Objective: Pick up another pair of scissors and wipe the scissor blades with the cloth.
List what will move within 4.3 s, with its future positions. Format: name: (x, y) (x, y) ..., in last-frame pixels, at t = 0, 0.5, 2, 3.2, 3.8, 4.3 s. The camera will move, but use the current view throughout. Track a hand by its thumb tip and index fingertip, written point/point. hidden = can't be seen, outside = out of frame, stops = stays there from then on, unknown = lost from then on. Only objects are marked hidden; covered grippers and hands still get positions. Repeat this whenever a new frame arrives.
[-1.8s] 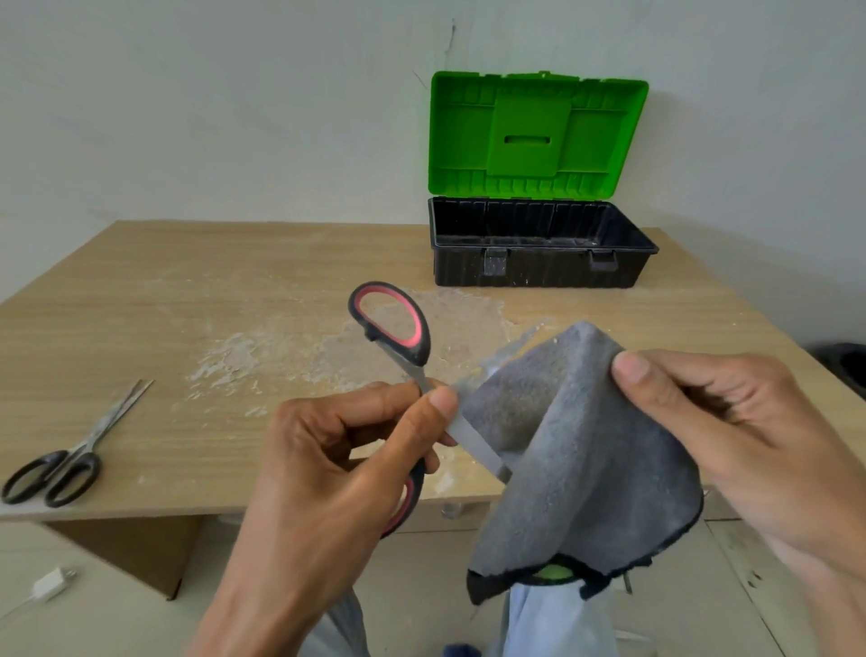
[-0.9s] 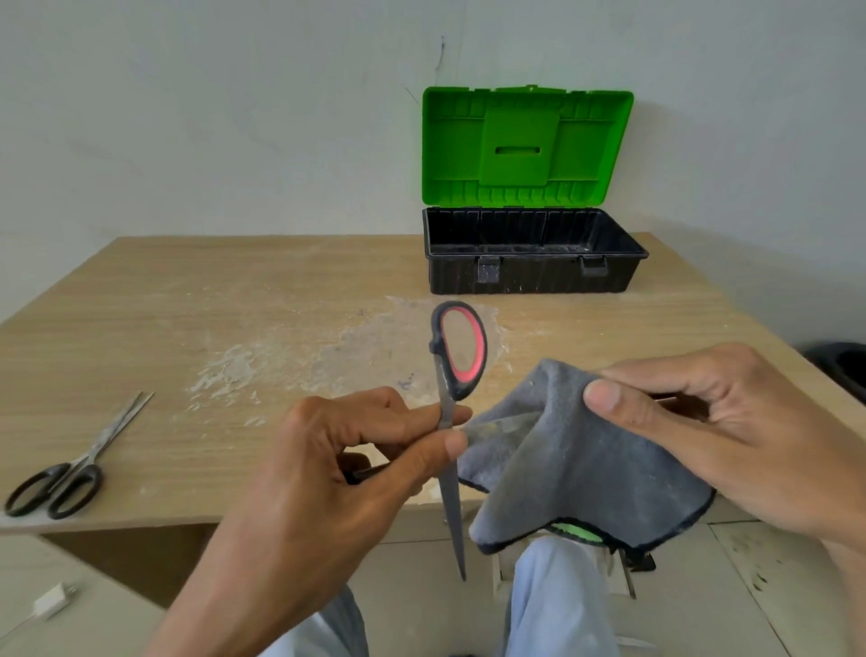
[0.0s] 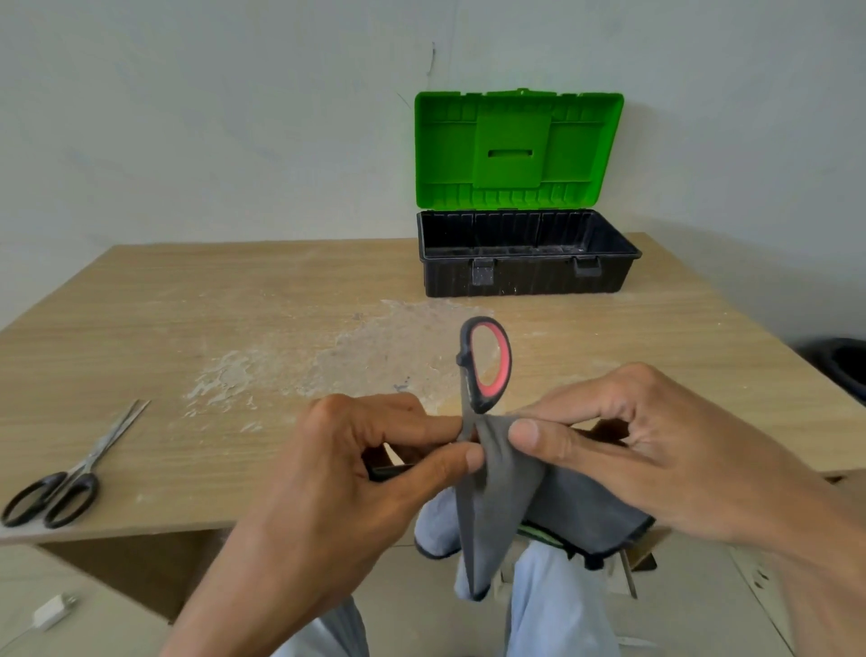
scissors with red and black handles: (468, 447) (470, 453) (490, 474) (460, 467) (460, 466) (449, 458)
gray cloth with black trim: (534, 496) (560, 522) (573, 534) (569, 538) (551, 542) (557, 531)
left hand: (488, 446)/(498, 446) (480, 477)/(476, 439) (497, 476)/(498, 479) (471, 474)/(474, 468) (470, 475)/(473, 471) (467, 479)/(463, 466)
right hand: (512, 421)/(476, 449) (508, 444)/(506, 481) (509, 452)/(512, 488) (524, 443)/(518, 476) (517, 441)/(504, 469) (515, 435)/(522, 476)

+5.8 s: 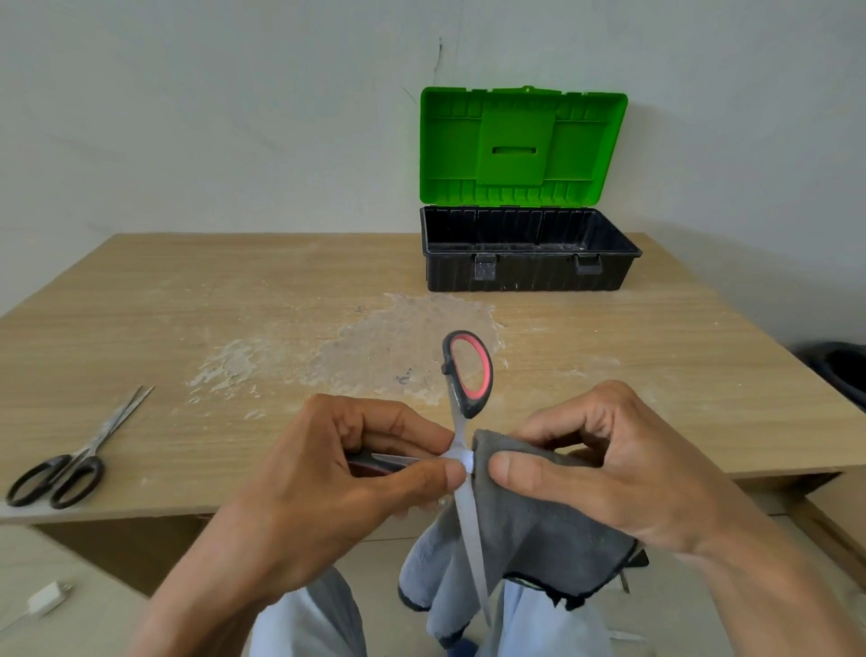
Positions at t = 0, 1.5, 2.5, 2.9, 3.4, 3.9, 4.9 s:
scissors with red and black handles: (460, 459) (438, 447) (463, 439) (462, 443) (464, 441) (457, 446) (448, 450)
gray cloth with black trim: (521, 528) (542, 522) (537, 512) (548, 519) (547, 513) (557, 524) (591, 557)
left hand: (469, 471)/(470, 459) (450, 467)/(448, 454) (474, 456)/(465, 446) (476, 463)/(471, 451) (478, 460)/(473, 448) (480, 461)/(469, 462) (467, 459)/(466, 456)
right hand: (488, 451)/(491, 477) (512, 435)/(532, 488) (506, 427)/(513, 470) (512, 430)/(514, 470) (514, 424)/(511, 461) (534, 424)/(531, 462) (551, 442)/(551, 488)

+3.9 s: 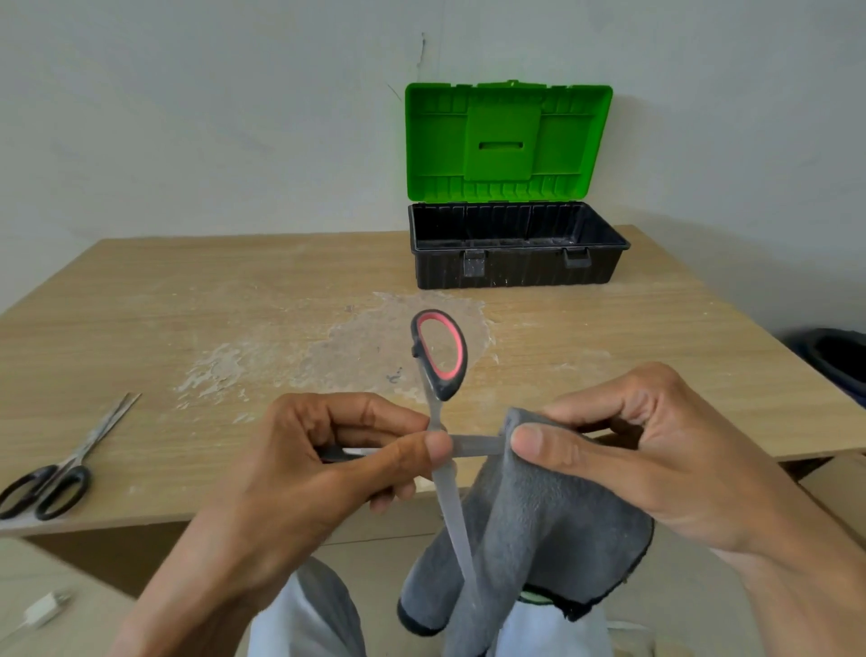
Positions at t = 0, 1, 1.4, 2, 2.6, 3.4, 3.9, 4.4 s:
scissors with red and black handles: (438, 444) (429, 448) (440, 429) (406, 411) (357, 305) (380, 328) (345, 331) (390, 374)
gray cloth with black trim: (541, 519) (576, 550) (561, 524) (553, 501) (525, 459) (487, 477) (536, 443) (550, 422)
left hand: (461, 459)/(452, 460) (448, 457)/(448, 453) (459, 441)/(458, 439) (412, 418)/(415, 419) (359, 299)/(358, 300) (380, 329)/(386, 323) (343, 326)/(347, 326) (398, 375)/(400, 382)
right hand: (516, 420)/(515, 457) (533, 437)/(538, 483) (514, 409)/(506, 450) (536, 378)/(511, 404) (538, 365)/(501, 373) (476, 386)/(458, 393) (553, 356)/(520, 343) (571, 340)/(536, 321)

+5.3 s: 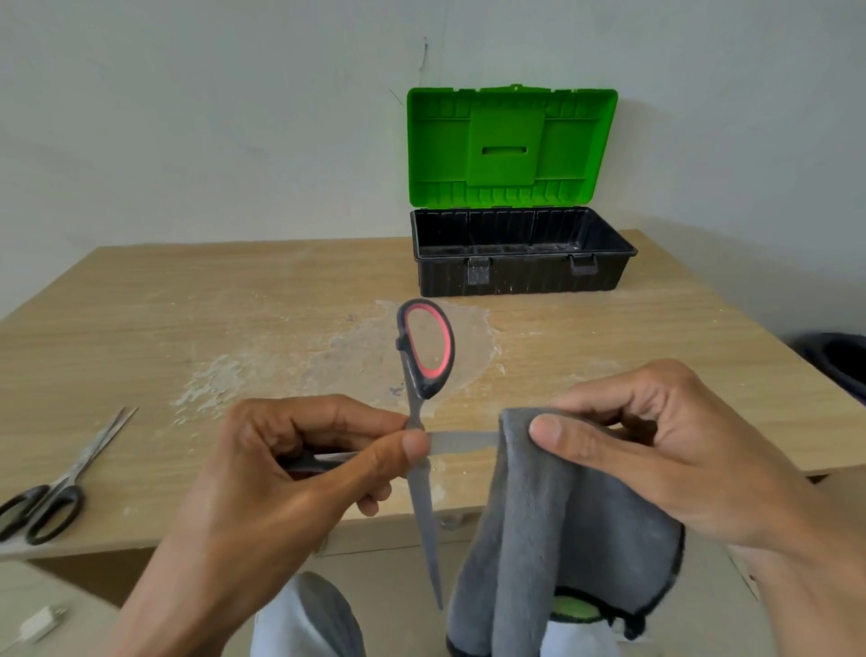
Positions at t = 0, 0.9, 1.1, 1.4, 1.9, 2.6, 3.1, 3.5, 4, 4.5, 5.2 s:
scissors with red and black handles: (417, 442) (438, 438) (438, 435) (453, 421) (450, 423) (433, 406) (418, 409) (433, 411) (432, 432) (437, 444) (431, 437)
gray cloth with black trim: (566, 526) (550, 527) (545, 520) (530, 516) (529, 511) (537, 496) (531, 515) (549, 515) (541, 472) (519, 543) (514, 529)
left hand: (435, 455)/(435, 456) (446, 456)/(443, 435) (421, 376)/(450, 427) (459, 388)/(448, 426) (469, 403)/(415, 373) (438, 406)/(447, 442) (455, 441)/(437, 434) (473, 458)/(447, 442) (431, 442)/(451, 439) (436, 453)/(444, 459) (446, 452)/(432, 456)
right hand: (540, 428)/(515, 449) (541, 411)/(509, 423) (545, 409)/(511, 409) (549, 415)/(514, 405) (539, 409)/(514, 403) (530, 414)/(532, 384) (525, 436)/(502, 421) (545, 430)/(520, 423) (571, 415)/(525, 395) (478, 451)/(485, 473) (464, 433)/(475, 469)

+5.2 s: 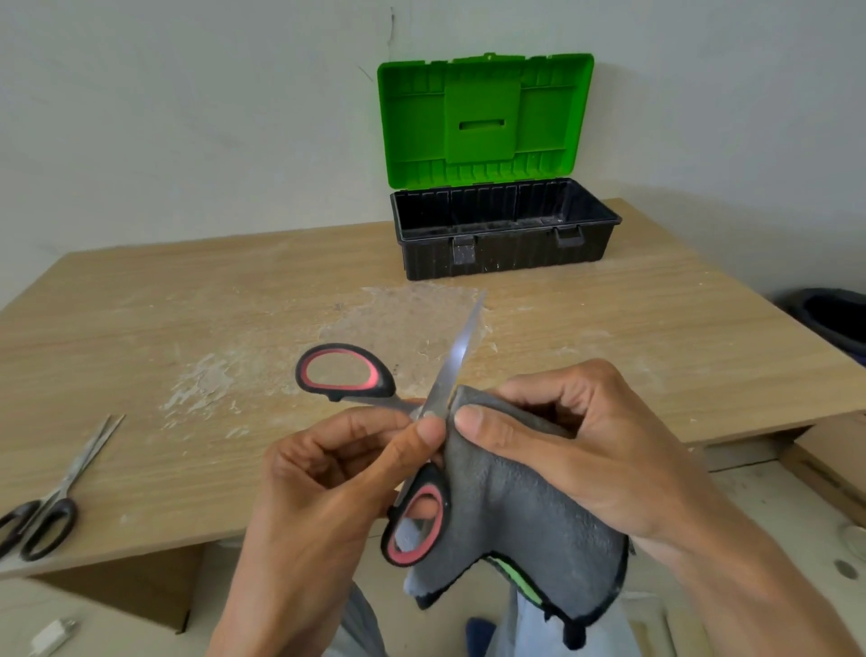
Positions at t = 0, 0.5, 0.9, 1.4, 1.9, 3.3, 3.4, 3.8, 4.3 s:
scissors with red and black handles: (430, 421) (427, 416) (396, 409) (385, 416) (422, 420) (384, 418) (405, 423) (395, 433) (372, 431)
gray cloth with black trim: (521, 507) (515, 501) (537, 498) (532, 502) (500, 498) (574, 540) (549, 543) (577, 555) (594, 452)
left hand: (447, 435)/(433, 441) (435, 430)/(436, 438) (407, 422)/(421, 434) (399, 432)/(411, 438) (437, 434)/(441, 446) (396, 437)/(405, 446) (412, 438)/(424, 443) (406, 450)/(406, 444) (392, 456)/(379, 442)
right hand: (464, 414)/(477, 450) (468, 405)/(480, 452) (513, 392)/(506, 428) (501, 409)/(500, 433) (465, 411)/(469, 454) (560, 411)/(571, 483) (531, 424)/(556, 493) (524, 451)/(610, 506) (644, 356)/(603, 423)

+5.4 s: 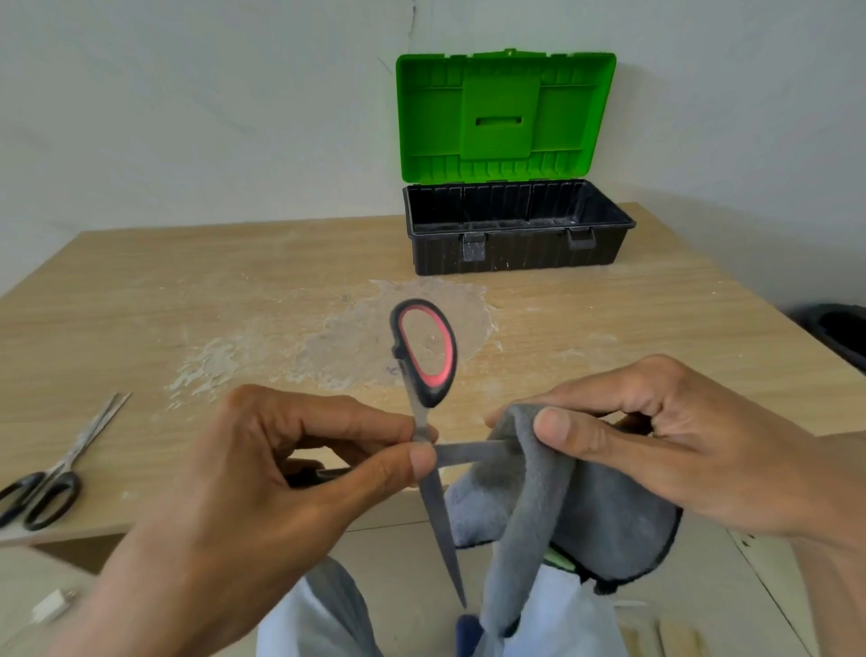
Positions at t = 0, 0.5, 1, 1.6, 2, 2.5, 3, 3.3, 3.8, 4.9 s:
scissors with red and black handles: (425, 454) (432, 448) (429, 450) (421, 452) (441, 443) (438, 446) (411, 448) (423, 440) (403, 435) (365, 411)
gray cloth with black trim: (562, 504) (529, 527) (552, 516) (559, 515) (535, 516) (549, 511) (552, 507) (513, 503) (540, 505) (526, 472)
left hand: (451, 464)/(451, 448) (450, 460)/(459, 450) (451, 457)/(455, 453) (438, 463)/(448, 459) (459, 464)/(463, 453) (454, 484)/(446, 444) (446, 494)/(422, 462) (453, 474)/(435, 447) (414, 441)/(408, 468) (371, 414)/(379, 430)
right hand: (543, 429)/(487, 437) (491, 452)/(465, 468) (505, 433)/(520, 480) (517, 436)/(536, 479) (482, 424)/(499, 469) (512, 422)/(496, 446) (516, 421)/(518, 459) (471, 417)/(480, 457) (520, 398)/(536, 460) (517, 356)/(521, 413)

